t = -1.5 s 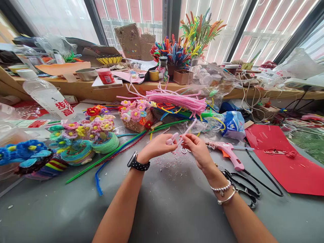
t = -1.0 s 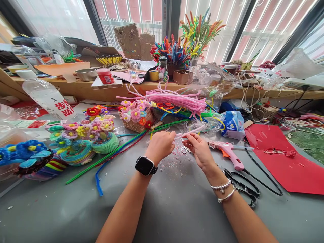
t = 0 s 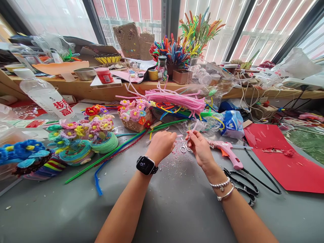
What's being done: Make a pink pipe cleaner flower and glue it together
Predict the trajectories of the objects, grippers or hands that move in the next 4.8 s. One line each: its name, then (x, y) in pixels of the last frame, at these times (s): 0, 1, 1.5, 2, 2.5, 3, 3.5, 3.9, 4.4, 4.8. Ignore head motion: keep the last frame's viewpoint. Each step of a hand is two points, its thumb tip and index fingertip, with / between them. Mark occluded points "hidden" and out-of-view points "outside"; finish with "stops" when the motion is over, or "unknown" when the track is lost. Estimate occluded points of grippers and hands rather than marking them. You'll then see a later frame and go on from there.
folded pink pipe cleaner bunch: (178, 138) (176, 133) (175, 135) (174, 136) (167, 133) (164, 133) (165, 133) (164, 135) (164, 133) (162, 132)
right hand: (190, 132)/(188, 133) (186, 137)/(181, 137) (186, 139)/(181, 138) (187, 143)/(179, 142) (180, 144)/(179, 131) (176, 150)/(177, 135) (176, 149)/(176, 135) (178, 146)/(177, 142) (178, 146)/(178, 147) (181, 141)/(179, 145)

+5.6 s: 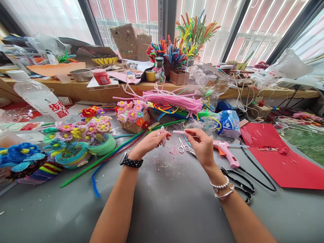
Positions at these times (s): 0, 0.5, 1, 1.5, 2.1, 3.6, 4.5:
folded pink pipe cleaner bunch: (164, 133) (169, 137) (174, 143) (179, 144) (178, 143) (172, 128) (168, 126)
left hand: (169, 132)/(172, 137) (170, 131)/(168, 133) (177, 139)/(177, 141) (181, 144)/(179, 142) (181, 145)/(177, 144) (175, 127)/(171, 130) (171, 130)/(169, 130)
right hand: (189, 134)/(185, 131) (184, 137)/(182, 136) (179, 139)/(181, 136) (181, 139)/(180, 137) (181, 139)/(180, 138) (170, 144)/(168, 148) (184, 141)/(183, 139)

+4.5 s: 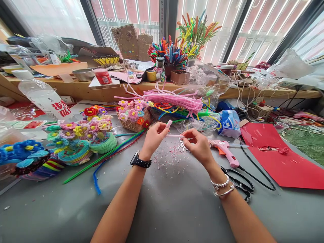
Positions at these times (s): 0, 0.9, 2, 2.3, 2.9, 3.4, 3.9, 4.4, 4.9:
folded pink pipe cleaner bunch: (169, 125) (182, 134) (154, 128) (153, 130) (154, 129) (166, 131) (157, 123) (166, 128) (164, 124)
single pink pipe cleaner stem: (152, 139) (152, 139) (152, 139) (152, 139) (161, 131) (185, 132) (176, 126) (174, 136) (175, 131)
left hand: (171, 129)/(170, 129) (185, 139)/(181, 139) (155, 132)/(153, 132) (149, 136)/(151, 134) (152, 136)/(152, 134) (173, 138)/(171, 136) (164, 130)/(160, 127) (171, 132)/(168, 132) (169, 129)/(167, 129)
right hand: (184, 140)/(183, 138) (187, 134)/(186, 133) (184, 134)/(183, 129) (184, 135)/(181, 131) (182, 137)/(180, 133) (183, 135)/(182, 135) (204, 125)/(202, 125) (181, 138)/(179, 139) (180, 136)/(181, 141)

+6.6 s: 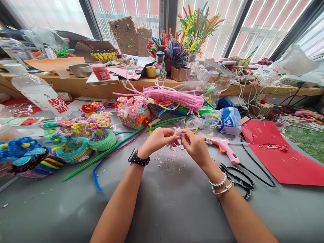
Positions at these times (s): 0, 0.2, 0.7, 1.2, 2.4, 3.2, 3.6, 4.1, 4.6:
folded pink pipe cleaner bunch: (177, 134) (178, 134) (181, 134) (180, 132) (177, 134) (177, 139) (178, 140) (180, 139) (173, 147)
left hand: (181, 137)/(179, 144) (183, 136)/(180, 145) (175, 134)/(173, 148) (185, 131)/(182, 141) (179, 132)/(176, 139) (179, 135)/(170, 146) (180, 136)/(177, 142) (181, 134)/(177, 142) (180, 146)/(166, 154)
right hand: (182, 137)/(179, 132) (182, 136)/(179, 126) (189, 132)/(186, 123) (183, 136)/(179, 130) (183, 134)/(179, 136) (177, 141)/(181, 143) (185, 135)/(183, 147) (182, 139)/(182, 147) (175, 152)/(176, 155)

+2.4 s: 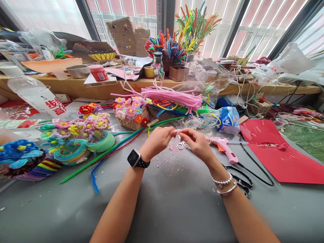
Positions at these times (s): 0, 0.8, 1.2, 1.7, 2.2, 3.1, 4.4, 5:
folded pink pipe cleaner bunch: (175, 134) (175, 139) (176, 141) (178, 139) (171, 147) (169, 125) (169, 127) (167, 129)
left hand: (177, 133)/(174, 140) (177, 135)/(168, 147) (179, 137)/(175, 143) (179, 135)/(175, 143) (178, 146)/(164, 155) (178, 130)/(176, 138) (179, 134)/(173, 139) (178, 133)/(174, 140)
right hand: (181, 134)/(178, 137) (175, 142)/(179, 144) (183, 135)/(181, 147) (180, 139)/(180, 147) (173, 152)/(175, 155) (178, 140)/(180, 147) (177, 142)/(177, 145) (176, 141)/(176, 143)

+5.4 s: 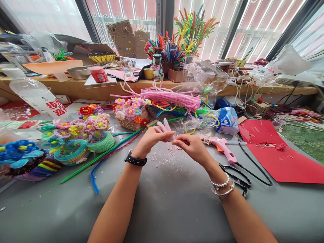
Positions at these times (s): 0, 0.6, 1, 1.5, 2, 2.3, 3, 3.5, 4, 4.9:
folded pink pipe cleaner bunch: (165, 128) (161, 124) (150, 116) (169, 143) (176, 124) (161, 128) (177, 134) (179, 132) (174, 128) (162, 120)
single pink pipe cleaner stem: hidden hidden (149, 154) (148, 168) (155, 112) (147, 110) (197, 125) (198, 123) (195, 116) (175, 104)
left hand: (175, 134)/(171, 140) (170, 124)/(168, 130) (155, 119)/(157, 123) (175, 146)/(175, 154) (174, 134)/(177, 128) (166, 123)/(169, 131) (181, 137)/(174, 144) (179, 134)/(174, 143) (171, 132)/(169, 138) (160, 124)/(162, 128)
right hand: (173, 142)/(176, 148) (174, 137)/(171, 136) (225, 165)/(225, 166) (167, 129)/(167, 137) (181, 126)/(182, 126) (175, 130)/(175, 134) (182, 127)/(180, 131) (185, 125)/(187, 129) (188, 128)/(188, 126) (234, 187)/(233, 186)

